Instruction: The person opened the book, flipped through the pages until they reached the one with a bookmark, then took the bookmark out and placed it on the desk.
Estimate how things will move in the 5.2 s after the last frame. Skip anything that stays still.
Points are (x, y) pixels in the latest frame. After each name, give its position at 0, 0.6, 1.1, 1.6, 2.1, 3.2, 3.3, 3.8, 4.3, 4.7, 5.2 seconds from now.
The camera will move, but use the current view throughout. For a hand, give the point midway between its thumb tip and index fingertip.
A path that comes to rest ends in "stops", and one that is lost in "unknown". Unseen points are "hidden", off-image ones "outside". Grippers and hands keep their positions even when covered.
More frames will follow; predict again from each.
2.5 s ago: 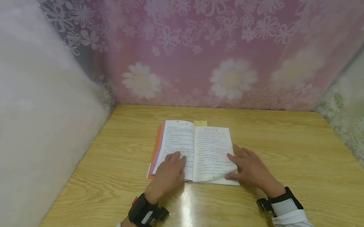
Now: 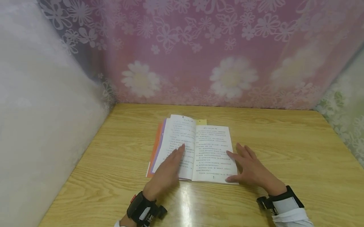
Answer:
left hand: (181, 156) (185, 161) (199, 167) (199, 165) (192, 159) (182, 157) (185, 158) (186, 162) (193, 164) (200, 170) (196, 162)
right hand: (229, 165) (228, 162) (227, 158) (227, 154) (231, 151) (231, 165) (231, 166) (230, 165) (228, 163) (228, 160) (227, 155)

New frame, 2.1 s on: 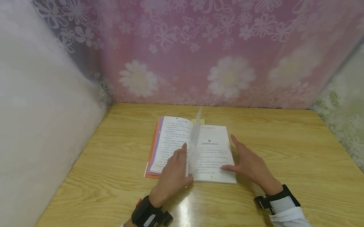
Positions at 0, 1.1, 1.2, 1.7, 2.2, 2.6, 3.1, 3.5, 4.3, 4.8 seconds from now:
left hand: (190, 159) (180, 157) (183, 158) (184, 162) (191, 164) (198, 170) (194, 162) (188, 156) (171, 149) (182, 161)
right hand: (229, 151) (228, 165) (228, 165) (227, 165) (226, 162) (225, 159) (224, 155) (227, 156) (229, 162) (229, 164)

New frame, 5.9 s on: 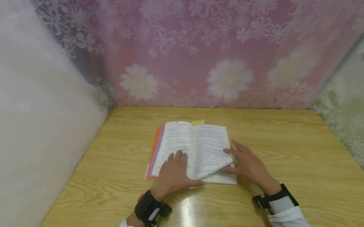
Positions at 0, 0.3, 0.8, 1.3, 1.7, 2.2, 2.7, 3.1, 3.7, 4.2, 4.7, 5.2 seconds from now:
left hand: (197, 171) (198, 170) (195, 170) (184, 155) (175, 154) (181, 157) (180, 161) (181, 161) (195, 168) (196, 167) (192, 160) (176, 152)

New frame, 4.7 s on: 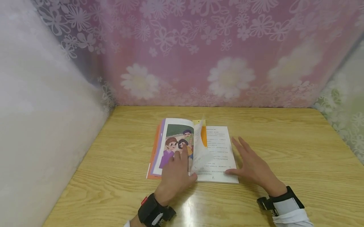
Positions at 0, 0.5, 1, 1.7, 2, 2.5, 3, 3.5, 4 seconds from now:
left hand: (192, 159) (177, 152) (179, 155) (180, 162) (180, 163) (183, 163) stops
right hand: (231, 155) (230, 160) (228, 162) (224, 153) (216, 144) (208, 135) (204, 135) (205, 136) (209, 132)

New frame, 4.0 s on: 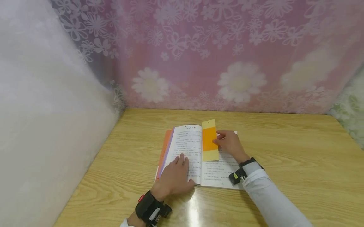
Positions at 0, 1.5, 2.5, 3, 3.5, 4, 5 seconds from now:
yellow and orange bookmark: (210, 140) (265, 145) stops
left hand: (192, 167) (192, 168) (190, 167) (188, 163) (190, 155) (189, 149) (178, 146)
right hand: (218, 136) (274, 144) (271, 144) (263, 144) stops

